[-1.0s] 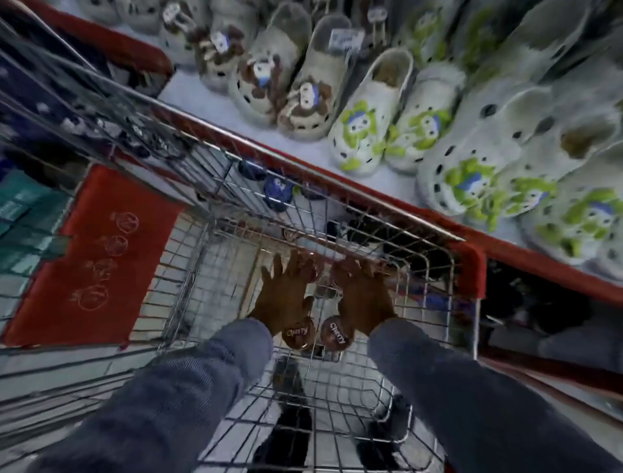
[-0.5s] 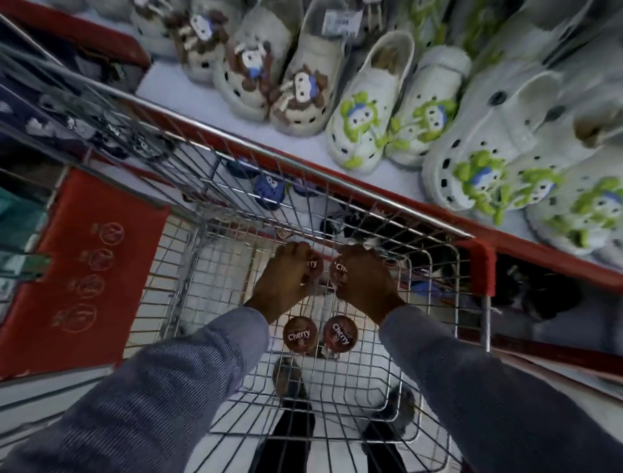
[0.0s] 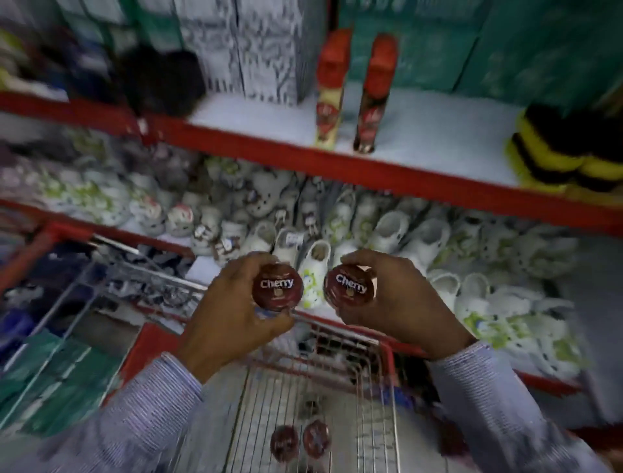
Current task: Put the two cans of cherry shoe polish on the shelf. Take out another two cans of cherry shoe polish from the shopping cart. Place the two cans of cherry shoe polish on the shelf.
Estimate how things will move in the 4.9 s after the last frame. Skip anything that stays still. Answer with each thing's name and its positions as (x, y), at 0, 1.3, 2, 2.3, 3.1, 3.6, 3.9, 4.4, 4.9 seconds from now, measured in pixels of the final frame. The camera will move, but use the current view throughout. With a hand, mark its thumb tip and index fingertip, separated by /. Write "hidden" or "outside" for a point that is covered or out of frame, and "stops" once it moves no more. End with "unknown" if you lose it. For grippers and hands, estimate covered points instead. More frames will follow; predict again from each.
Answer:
round Cherry shoe polish tin: (277, 288) (436, 131) hidden hidden hidden (425, 129) stops
round Cherry shoe polish tin: (349, 287) (486, 135) hidden hidden hidden (490, 125) (490, 125) (490, 125) (475, 130)
round Cherry shoe polish tin: (284, 443) hidden hidden hidden (286, 376) (349, 203) (426, 133) (423, 155) (420, 164)
round Cherry shoe polish tin: (316, 439) (316, 439) (316, 439) (316, 439) (325, 363) (425, 195) (493, 141) (463, 162) (467, 169)
left hand: (292, 320)/(277, 261) (448, 147)/(441, 122) (304, 412)/(294, 369) (296, 449)/(292, 410) (287, 400)/(285, 376) (374, 230)/(362, 181) (442, 158)/(434, 131) (439, 168)/(423, 127) (440, 129)/(419, 128)
right hand: (339, 316)/(339, 263) (470, 157)/(487, 107) (327, 407)/(322, 369) (309, 445)/(313, 401) (325, 387)/(328, 345) (416, 232)/(414, 178) (480, 170)/(497, 129) (459, 172)/(469, 138) (476, 136)/(468, 139)

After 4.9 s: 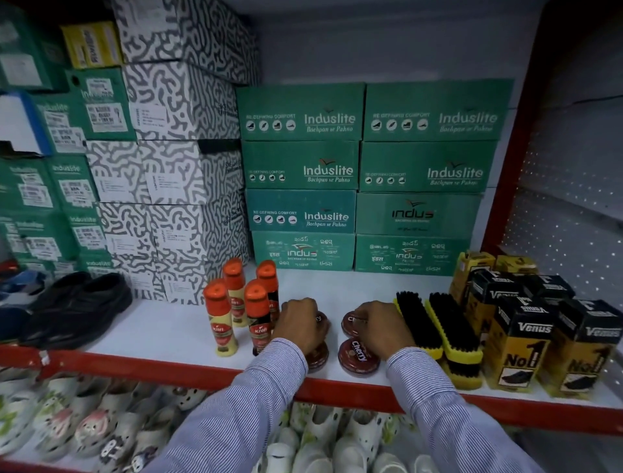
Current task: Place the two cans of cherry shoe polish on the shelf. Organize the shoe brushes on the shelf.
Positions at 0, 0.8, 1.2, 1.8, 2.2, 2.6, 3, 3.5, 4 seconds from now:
round Cherry shoe polish tin: (358, 356) (358, 356) (351, 352) (351, 352) (351, 350) (352, 351) (345, 348) stops
stacked yellow and black shoe brushes: (420, 329) (420, 329) (420, 329) (420, 329) (420, 329) (420, 329) (420, 338) (428, 340) (437, 328)
stacked yellow and black shoe brushes: (455, 337) (455, 337) (455, 337) (455, 337) (455, 337) (455, 337) (454, 328) (464, 330) (476, 313)
left hand: (328, 320)/(313, 318) (329, 322)/(317, 319) (329, 351)/(305, 350) (333, 357)/(328, 352) (327, 363)/(329, 344) (328, 355)/(333, 341) (419, 359)/(427, 326) (418, 356)/(431, 330) (517, 368)/(532, 308)
right hand: (357, 326)/(355, 325) (348, 325)/(344, 318) (338, 358)/(363, 359) (356, 366)/(342, 354) (352, 364)/(342, 354) (363, 354)/(354, 334) (460, 360)/(443, 322) (469, 364)/(447, 335) (589, 335)/(591, 303)

